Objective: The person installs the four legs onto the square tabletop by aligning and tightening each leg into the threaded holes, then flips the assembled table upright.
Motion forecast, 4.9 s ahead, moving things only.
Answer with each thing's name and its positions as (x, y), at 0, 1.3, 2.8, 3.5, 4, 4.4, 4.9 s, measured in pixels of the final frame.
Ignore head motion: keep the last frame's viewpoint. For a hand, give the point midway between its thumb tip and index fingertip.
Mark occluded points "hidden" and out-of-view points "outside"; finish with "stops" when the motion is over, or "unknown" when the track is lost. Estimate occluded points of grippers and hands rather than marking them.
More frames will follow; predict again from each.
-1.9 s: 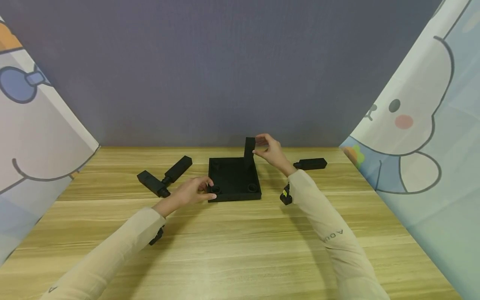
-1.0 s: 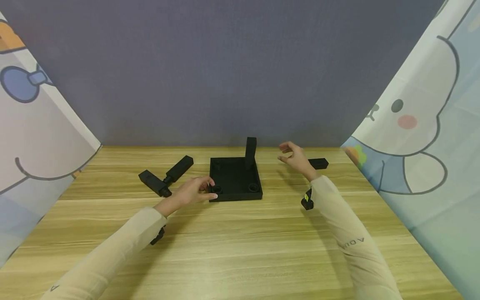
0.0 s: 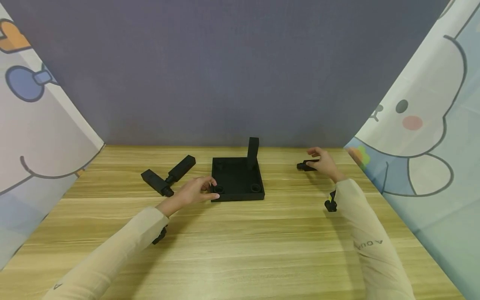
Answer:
right hand: (309, 158) (321, 164) (325, 165) (326, 164) (326, 161) (323, 157) (319, 154)

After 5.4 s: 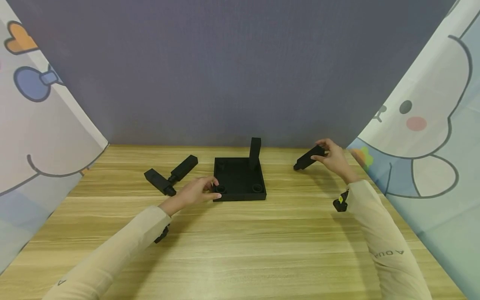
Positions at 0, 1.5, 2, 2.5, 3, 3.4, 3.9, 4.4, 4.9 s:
black square table leg: (309, 158) (288, 163) (277, 166) (268, 169) (262, 174) stops
right hand: (317, 150) (289, 155) (276, 159) (266, 163) (260, 169) stops

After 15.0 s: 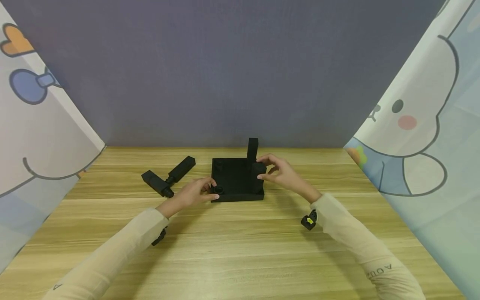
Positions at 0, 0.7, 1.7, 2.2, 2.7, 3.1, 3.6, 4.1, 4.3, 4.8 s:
left hand: (215, 195) (215, 194) (215, 195) (215, 195) (215, 195) (215, 195) (215, 195) (212, 186) (207, 178) (196, 167)

